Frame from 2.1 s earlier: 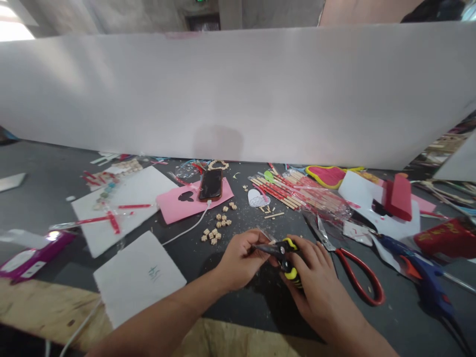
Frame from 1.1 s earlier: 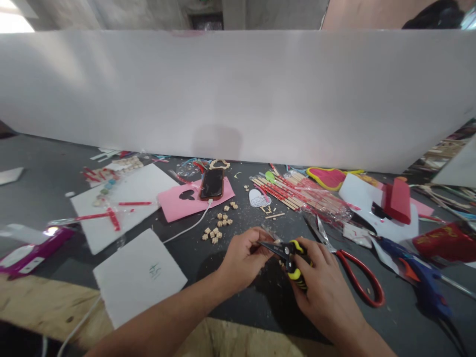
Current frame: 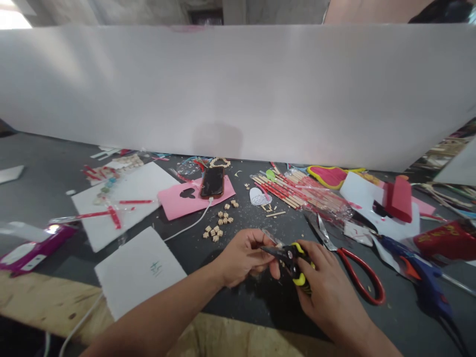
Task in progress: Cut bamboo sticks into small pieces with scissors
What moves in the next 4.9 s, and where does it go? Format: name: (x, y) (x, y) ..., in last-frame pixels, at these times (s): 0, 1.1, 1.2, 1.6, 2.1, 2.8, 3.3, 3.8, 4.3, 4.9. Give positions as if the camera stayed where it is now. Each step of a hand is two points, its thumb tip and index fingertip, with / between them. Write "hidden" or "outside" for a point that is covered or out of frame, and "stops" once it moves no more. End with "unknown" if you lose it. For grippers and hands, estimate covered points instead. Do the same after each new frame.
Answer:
black and yellow pliers: (293, 261) (295, 260) (294, 261) (295, 258) (293, 258) (294, 264) (292, 258) (293, 262) (293, 266) (304, 254)
left hand: (279, 251)/(273, 251) (280, 245)/(277, 249) (279, 245)/(276, 251) (278, 243)/(276, 244) (278, 249)/(274, 248) (277, 246)/(274, 253) (274, 246)/(275, 257) (280, 244)/(276, 252) (279, 248)/(276, 259) (284, 242)/(280, 248)
right hand: (300, 276)/(288, 262) (303, 280)/(292, 265) (303, 281)/(290, 265) (298, 274)/(288, 260) (300, 276)/(288, 261) (301, 281)/(287, 265) (300, 275)/(286, 259) (301, 279)/(288, 263) (296, 279)/(284, 267) (299, 262)/(292, 254)

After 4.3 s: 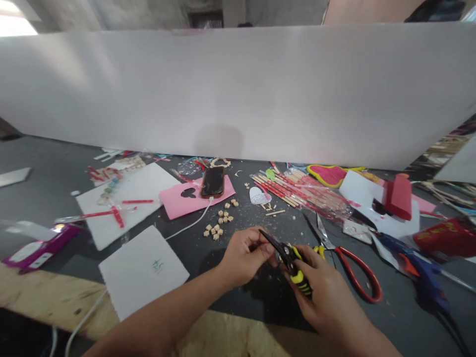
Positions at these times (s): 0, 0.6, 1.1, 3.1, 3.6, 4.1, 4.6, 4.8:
black and yellow pliers: (292, 263) (309, 252) (339, 237) (315, 231) (368, 287) (414, 356) stops
short bamboo stick: hidden hidden (296, 269) (276, 250) (252, 221) (270, 247) (267, 276) (268, 276)
left hand: (278, 244)/(275, 256) (283, 239)/(279, 245) (336, 292)/(317, 259) (299, 267)/(300, 246) (273, 225)/(272, 220) (296, 261)/(298, 250) (310, 331)/(297, 303) (307, 325)/(297, 302)
right hand: (295, 275)/(283, 264) (297, 259)/(291, 251) (303, 240)/(297, 235) (329, 261)/(328, 237) (394, 315)/(384, 288) (351, 294)/(314, 269) (317, 300)/(282, 287) (316, 300)/(279, 285)

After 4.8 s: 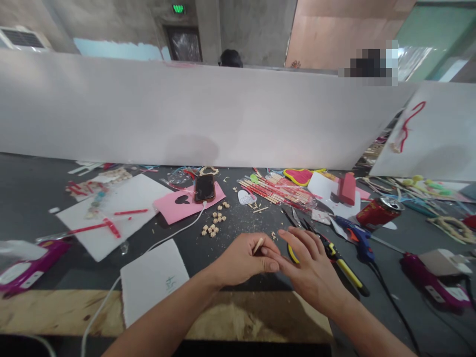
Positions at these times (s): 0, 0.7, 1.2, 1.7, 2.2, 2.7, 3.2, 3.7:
black and yellow pliers: (332, 255) (332, 255) (332, 255) (332, 255) (332, 255) (326, 253) (302, 247) (254, 238)
short bamboo stick: (258, 245) (219, 196) (192, 215) (225, 217) (239, 231) (259, 249) (271, 252) (236, 240)
left hand: (283, 265)/(278, 257) (237, 199)/(239, 194) (212, 218)/(216, 213) (237, 223)/(241, 219) (252, 238)/(254, 235) (273, 258)/(274, 256) (293, 256)/(289, 246) (253, 239)/(253, 240)
right hand: (291, 259)/(266, 253) (248, 292)/(232, 275) (270, 232)/(264, 227) unknown

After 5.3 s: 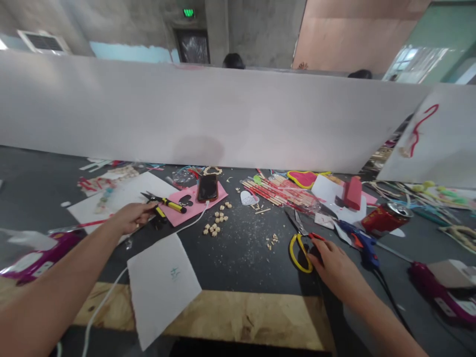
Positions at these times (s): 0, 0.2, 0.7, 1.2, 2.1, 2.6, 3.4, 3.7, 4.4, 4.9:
scissors with red and yellow handles: (306, 238) (306, 239) (311, 239) (317, 239) (306, 219) (311, 221) (308, 223) (306, 223) (303, 224) (300, 224)
short bamboo stick: hidden hidden (170, 196) (244, 234) (259, 237) (265, 242) (263, 241) (263, 242) (264, 242) (271, 240)
left hand: (160, 202)/(155, 209) (159, 201)/(154, 212) (189, 198)/(187, 204) (254, 218)/(261, 217) (260, 238)/(260, 240) (265, 241)/(264, 244) (266, 242)/(264, 243) (266, 242)/(263, 243) (266, 241)/(264, 242) (273, 240)/(270, 244)

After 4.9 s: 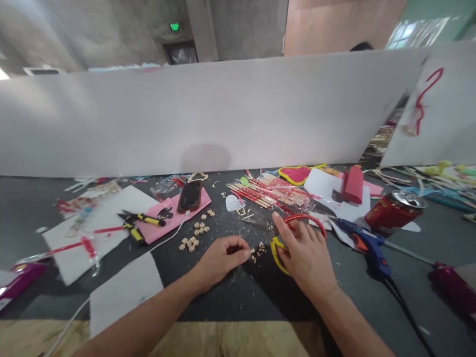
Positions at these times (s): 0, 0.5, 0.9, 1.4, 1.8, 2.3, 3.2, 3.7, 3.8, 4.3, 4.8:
scissors with red and yellow handles: (278, 230) (277, 230) (277, 230) (258, 248) (258, 249) (262, 250) stops
short bamboo stick: (250, 252) (247, 254) (244, 246) (232, 233) (230, 235) (229, 237) stops
left hand: (252, 252)/(250, 256) (248, 253)/(244, 257) (243, 246)/(243, 250) (233, 233)/(234, 235) (234, 235)/(235, 235) (237, 236)/(235, 238) (234, 241)/(235, 241) (233, 245)/(231, 248) (233, 248)/(230, 250) (234, 239)/(234, 241) (237, 244)/(235, 240)
right hand: (283, 242)/(274, 214) (289, 241)/(267, 219) (277, 243)/(277, 212) (259, 263)/(253, 233) (258, 265)/(254, 234) (259, 266)/(264, 242) (255, 268)/(265, 244) (257, 270)/(262, 248) (258, 268)/(262, 248) (255, 267)/(264, 250) (259, 266)/(264, 246)

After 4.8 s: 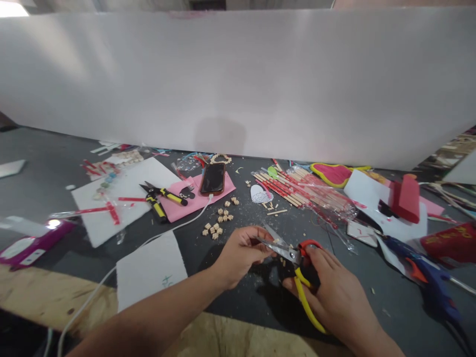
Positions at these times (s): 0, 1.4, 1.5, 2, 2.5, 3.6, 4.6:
left hand: (278, 250)/(273, 245) (279, 254)/(270, 247) (280, 253)/(271, 247) (275, 251)/(268, 246) (278, 253)/(271, 246) (281, 273)/(277, 251) (279, 251)/(274, 251)
right hand: (294, 276)/(301, 254) (298, 278)/(298, 248) (301, 278)/(300, 248) (312, 274)/(301, 246) (313, 273)/(291, 269) (277, 290)/(275, 273) (294, 277)/(291, 239)

